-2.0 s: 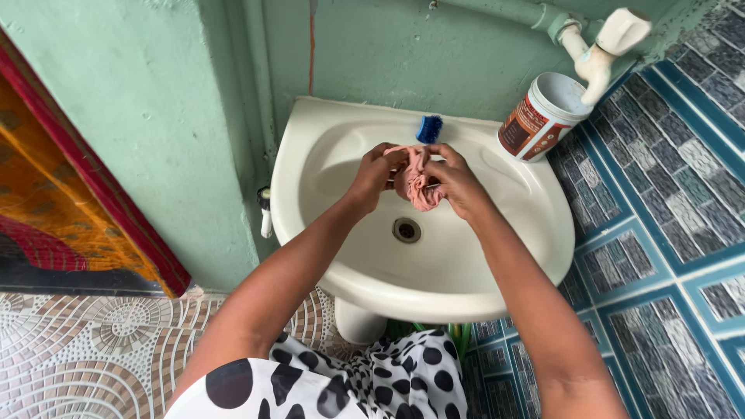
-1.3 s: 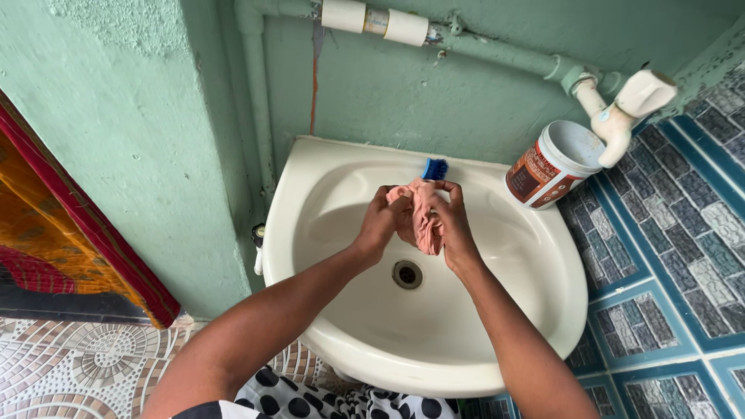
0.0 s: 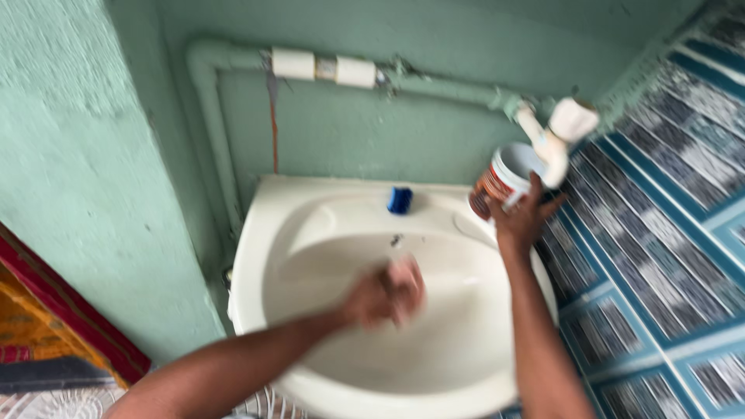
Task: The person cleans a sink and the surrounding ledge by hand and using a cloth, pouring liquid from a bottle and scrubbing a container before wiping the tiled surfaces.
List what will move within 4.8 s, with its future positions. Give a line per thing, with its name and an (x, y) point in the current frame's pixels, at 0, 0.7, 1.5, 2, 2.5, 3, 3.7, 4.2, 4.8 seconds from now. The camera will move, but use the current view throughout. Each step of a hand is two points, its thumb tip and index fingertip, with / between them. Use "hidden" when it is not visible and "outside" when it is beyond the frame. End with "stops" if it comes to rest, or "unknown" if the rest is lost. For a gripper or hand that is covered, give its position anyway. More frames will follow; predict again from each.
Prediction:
pink cloth: (404, 289) (390, 285) (369, 280) (364, 261) (387, 234) (579, 106) outside outside outside
white plastic tub with brown label: (506, 183) (483, 214) (527, 85) stops
left hand: (402, 269)/(411, 275) (442, 320)/(453, 323) (370, 272)/(371, 269) (368, 230)/(368, 235) (361, 215)/(366, 213) (542, 103)/(526, 77) outside outside outside
right hand: (488, 200)/(535, 172) (483, 265)/(513, 254) (442, 275)/(443, 271) (410, 247)/(402, 262) (420, 219)/(413, 232) (665, 71)/(663, 81) outside outside outside

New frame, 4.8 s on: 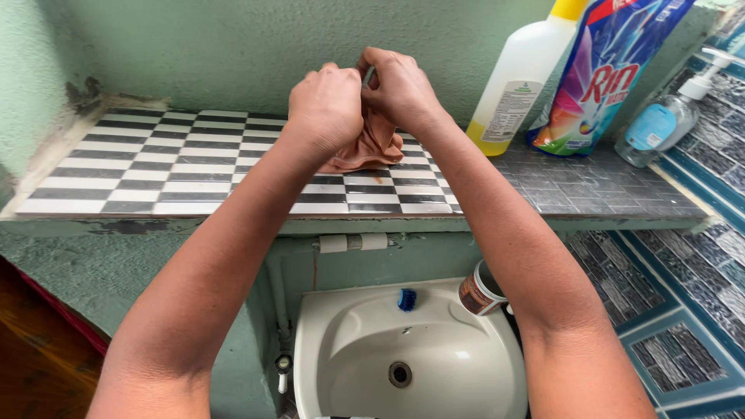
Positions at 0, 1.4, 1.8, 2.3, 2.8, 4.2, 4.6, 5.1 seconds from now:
pink cloth: (370, 144) (373, 137) (379, 164) (379, 193) (361, 156) (381, 148) (357, 155) (388, 176)
left hand: (355, 109)/(351, 90) (361, 127)/(367, 125) (366, 167)/(366, 156) (366, 192)/(371, 176) (343, 147)/(350, 130) (371, 139)/(365, 117) (352, 156)/(362, 140) (373, 184)/(367, 165)
right hand: (364, 91)/(364, 76) (377, 109)/(381, 109) (382, 138)/(373, 137) (387, 189)/(382, 161) (374, 143)/(367, 128) (387, 119)/(385, 98) (363, 159)/(359, 149) (403, 199)/(406, 192)

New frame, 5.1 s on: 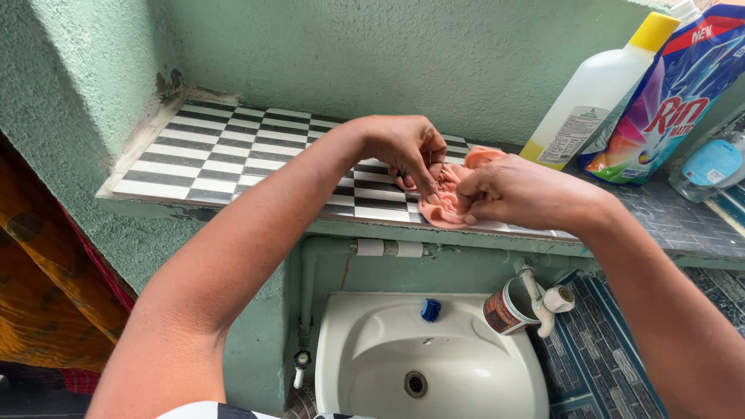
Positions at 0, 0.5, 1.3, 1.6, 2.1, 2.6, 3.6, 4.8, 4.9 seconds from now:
pink cloth: (449, 193) (438, 185) (465, 161) (474, 161) (462, 179) (566, 184) (580, 191) (627, 229) (637, 235)
bottle of yellow cleaning liquid: (585, 107) (585, 107) (585, 107) (585, 107) (595, 112) (674, 98) (577, 148) (529, 152) (533, 151)
yellow bottle cap: (653, 33) (653, 33) (653, 33) (653, 33) (622, 26) hidden hidden hidden hidden
left hand: (433, 200)/(427, 180) (427, 181)/(426, 167) (461, 169)/(476, 119) (461, 156)/(459, 150) (496, 142)/(492, 123) (570, 143)/(560, 140) (519, 143)/(510, 100) (485, 143)/(469, 97) (485, 142)/(469, 106)
right hand: (464, 218)/(466, 211) (454, 209)/(456, 199) (541, 79)/(587, 40) (549, 89)/(661, 19) (537, 84)/(645, 15) (653, 59)/(732, 6) (525, 110)/(620, 28) (623, 233)/(614, 224) (632, 236)/(625, 232)

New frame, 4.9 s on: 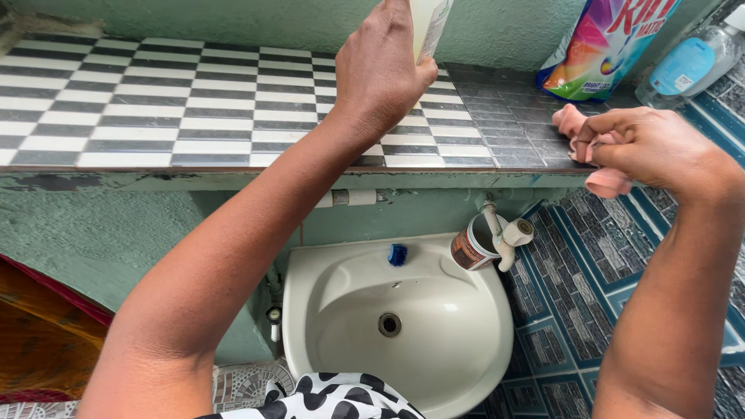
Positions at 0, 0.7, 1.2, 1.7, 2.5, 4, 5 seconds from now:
pink cloth: (594, 151) (682, 196) (534, 235) (483, 244) (397, 285) (401, 331) hidden
white plastic tub with brown label: (475, 243) (475, 243) (475, 243) (477, 244) (398, 289) (402, 325) (390, 324)
bottle of yellow cleaning liquid: (428, 29) (484, 40) (481, 47) (481, 48) (461, 57) (429, 87) (429, 87)
left hand: (424, 57)/(400, 10) (471, 72)/outside (478, 74)/(460, 3) (476, 78)/(458, 3) (473, 84)/(442, 45) (388, 341)/(389, 329) (392, 340)/(390, 317)
right hand: (588, 154)/(582, 150) (685, 175)/(681, 178) (525, 214)/(521, 216) (479, 255)/(475, 236) (406, 312)/(404, 307) (384, 343)/(385, 325) (390, 309)/(389, 309)

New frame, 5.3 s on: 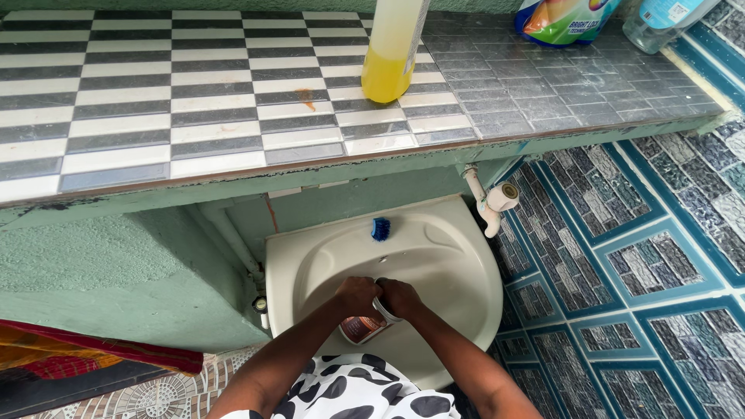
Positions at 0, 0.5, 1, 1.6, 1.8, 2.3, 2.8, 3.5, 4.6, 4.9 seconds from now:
pink cloth: hidden (401, 270) (398, 278) (396, 286) (399, 284) (408, 280) (411, 249) (417, 247) (398, 245) (396, 242)
white plastic tub with brown label: (370, 318) (361, 319) (362, 316) (370, 321) (376, 320) (382, 318) (395, 290) (396, 290) (392, 300) (392, 300)
left hand: (381, 327)/(375, 301) (380, 324)/(366, 297) (383, 319)/(369, 292) (392, 307)/(364, 300) (399, 296)/(366, 302) (389, 315)/(374, 294) (385, 318)/(386, 296) (397, 279)/(394, 262) (407, 242)/(401, 230) (402, 234)/(397, 213)
right hand: (379, 294)/(379, 291) (392, 267)/(395, 270) (373, 287)/(371, 284) (385, 282)/(389, 284) (385, 284)/(385, 284) (396, 272)/(400, 276) (411, 257)/(407, 251) (414, 249)/(414, 246) (427, 214)/(438, 212) (390, 48)/outside

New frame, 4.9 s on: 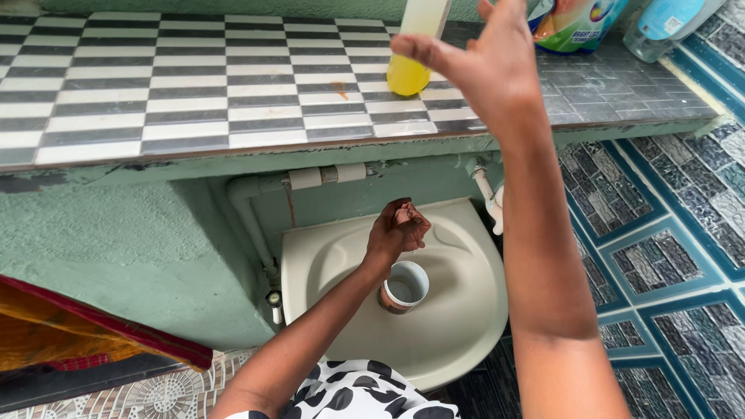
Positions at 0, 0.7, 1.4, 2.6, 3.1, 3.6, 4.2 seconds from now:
pink cloth: (411, 226) (431, 215) (374, 263) (352, 244) stops
bottle of yellow cleaning liquid: (419, 35) (551, 119) (441, 248) (421, 253) (400, 267) (380, 271) (378, 275)
yellow bottle cap: hidden hidden (476, 210) (440, 226) (432, 245) (415, 253) (415, 262)
left hand: (416, 220)/(411, 203) (433, 193)/(442, 181) (383, 272)/(376, 256) (417, 289)/(414, 234) (401, 277)/(406, 247) (385, 287)/(392, 258) (378, 291)/(389, 264)
right hand: (418, 41)/outside (465, 196)/(516, 93) (403, 280)/(430, 229) (402, 273)/(403, 255) (416, 237)/(433, 246) (409, 261)/(409, 251) (407, 265)/(412, 263)

